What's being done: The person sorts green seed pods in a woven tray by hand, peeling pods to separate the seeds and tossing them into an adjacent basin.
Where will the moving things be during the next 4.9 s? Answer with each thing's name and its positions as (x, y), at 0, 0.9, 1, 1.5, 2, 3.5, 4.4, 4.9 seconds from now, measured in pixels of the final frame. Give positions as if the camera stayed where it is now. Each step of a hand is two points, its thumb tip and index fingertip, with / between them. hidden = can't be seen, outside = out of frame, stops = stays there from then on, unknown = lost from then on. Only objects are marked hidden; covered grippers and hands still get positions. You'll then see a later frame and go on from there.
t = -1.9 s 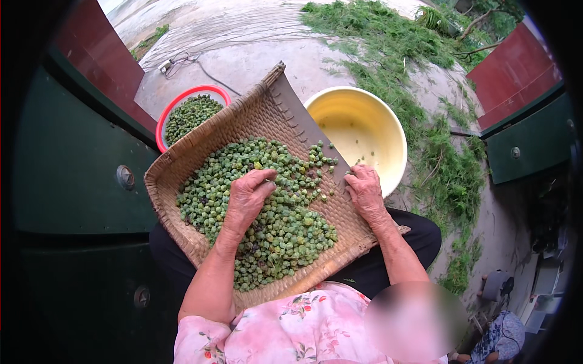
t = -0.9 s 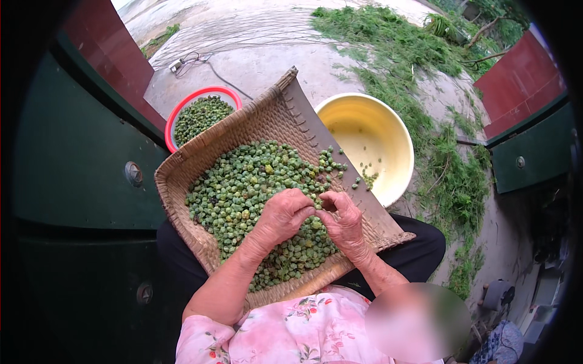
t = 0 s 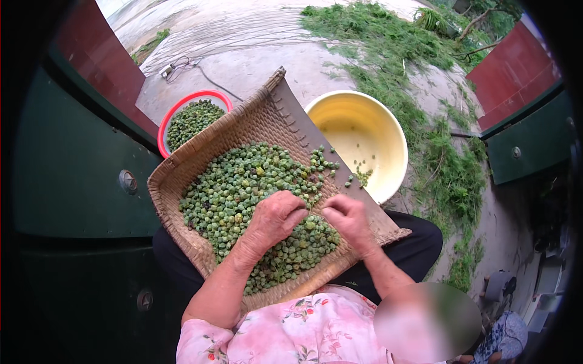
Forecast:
small bunch of green seed pods: (322, 163) (322, 163) (322, 163) (322, 163) (322, 163) (322, 163) (341, 177) (346, 188)
left hand: (301, 213)/(299, 208) (253, 182)/(252, 172) (252, 181)/(251, 171) unknown
right hand: (330, 207)/(329, 205) (312, 192)/(299, 181) (325, 197)/(312, 185) (324, 203)/(314, 195) (317, 210)/(312, 206) (360, 182)/(357, 172) (350, 168)/(348, 155) (359, 177)/(355, 172)

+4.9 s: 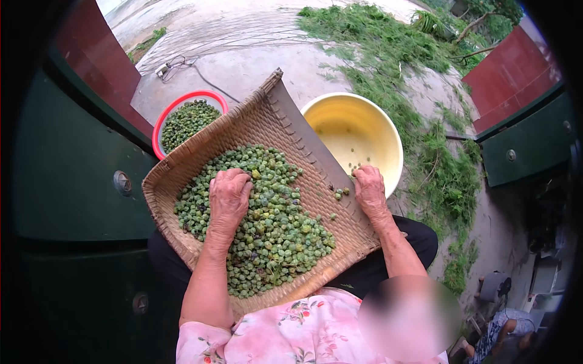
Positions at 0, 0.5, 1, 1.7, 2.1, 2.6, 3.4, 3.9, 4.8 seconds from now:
small bunch of green seed pods: (343, 191) (359, 179) stops
right hand: (355, 180)/(352, 175) (346, 197)/(343, 189) (367, 187)/(366, 179) (363, 202)/(363, 195) (343, 210)/(342, 202) (324, 220)/(321, 211) (370, 188)/(371, 177) (310, 182)/(308, 172) (288, 173)/(288, 168)

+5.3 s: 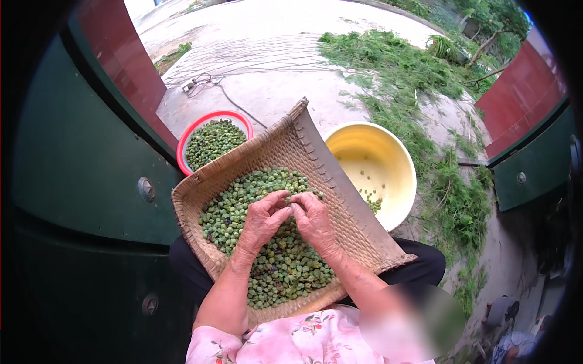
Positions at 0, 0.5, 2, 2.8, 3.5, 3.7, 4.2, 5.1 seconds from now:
green seed pod with stem: (289, 199) (314, 213) hidden hidden hidden hidden hidden hidden
left hand: (289, 211)/(287, 194) (289, 219)/(292, 203) (294, 219)/(303, 210) (254, 191)/(255, 183) (255, 191)/(257, 183) (258, 193)/(260, 184) (258, 193)/(260, 185) (224, 187)/(209, 171)
right hand: (294, 205)/(293, 201) (327, 214)/(325, 212) (430, 232)/(432, 227) (371, 210)/(369, 205) (314, 201)/(311, 194) (338, 203)/(335, 195) (356, 198)/(353, 192) (321, 193)/(318, 188)

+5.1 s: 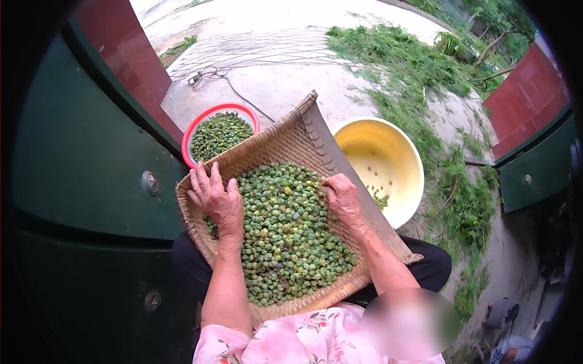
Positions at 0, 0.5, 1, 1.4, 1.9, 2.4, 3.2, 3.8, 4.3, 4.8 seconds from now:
green sprig with seed pods: hidden hidden hidden (302, 190) (302, 199) (310, 211) (334, 198) (323, 187) (335, 213) (344, 235)
left hand: (230, 182)/(215, 165) (234, 182)/(219, 165) (243, 179)/(234, 164) (285, 194)/(280, 180) (300, 207)/(297, 201) (311, 221)/(308, 208) (293, 206)/(294, 193) (296, 204)/(295, 190) (322, 224)/(319, 218) (337, 246)/(340, 233)
right hand: (328, 188)/(325, 183) (312, 184)/(310, 178) (295, 193)/(296, 188) (304, 192)/(304, 191) (305, 201)/(304, 203) (315, 207)/(312, 207) (345, 198)/(344, 190) (326, 186)/(324, 185) (344, 213)/(345, 208) (356, 231)/(354, 226)

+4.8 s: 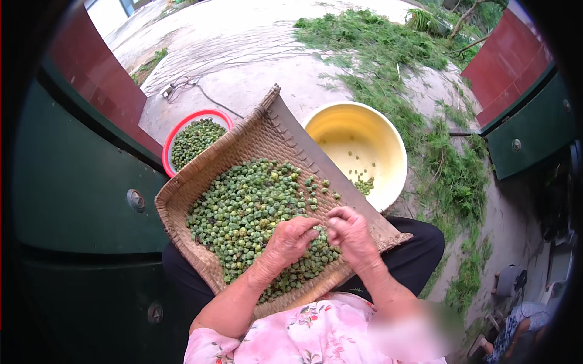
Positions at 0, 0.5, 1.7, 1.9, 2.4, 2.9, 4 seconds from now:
left hand: (318, 236)/(320, 223) (290, 212)/(292, 193) (204, 186)/(190, 175) (203, 186)/(189, 175) (205, 186)/(192, 175) (208, 187)/(194, 175) (237, 187)/(230, 173)
right hand: (335, 218)/(332, 213) (436, 198)/(435, 193) (322, 184)/(326, 172) (321, 191)/(328, 175) (311, 195)/(322, 171) (291, 185)/(288, 179) (292, 177)/(292, 174)

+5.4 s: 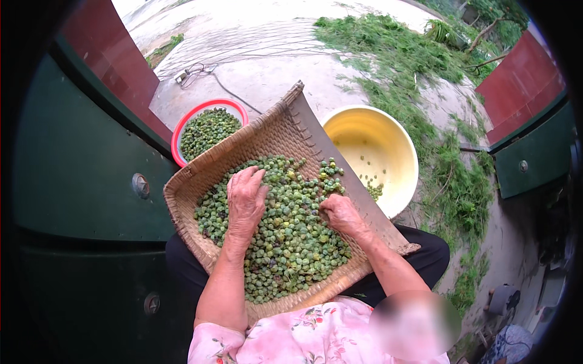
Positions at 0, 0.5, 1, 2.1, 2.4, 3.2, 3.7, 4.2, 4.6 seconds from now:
green seed pod with stem: hidden hidden hidden hidden (316, 182) (299, 196) (295, 198) hidden hidden
right hand: (329, 206)/(322, 202) (323, 186)/(314, 175) (318, 198)/(308, 187) (316, 188)/(315, 182) (317, 191)/(317, 186) (306, 200)/(305, 191) (301, 204)/(296, 193) (423, 197)/(421, 189) (368, 193)/(367, 180)

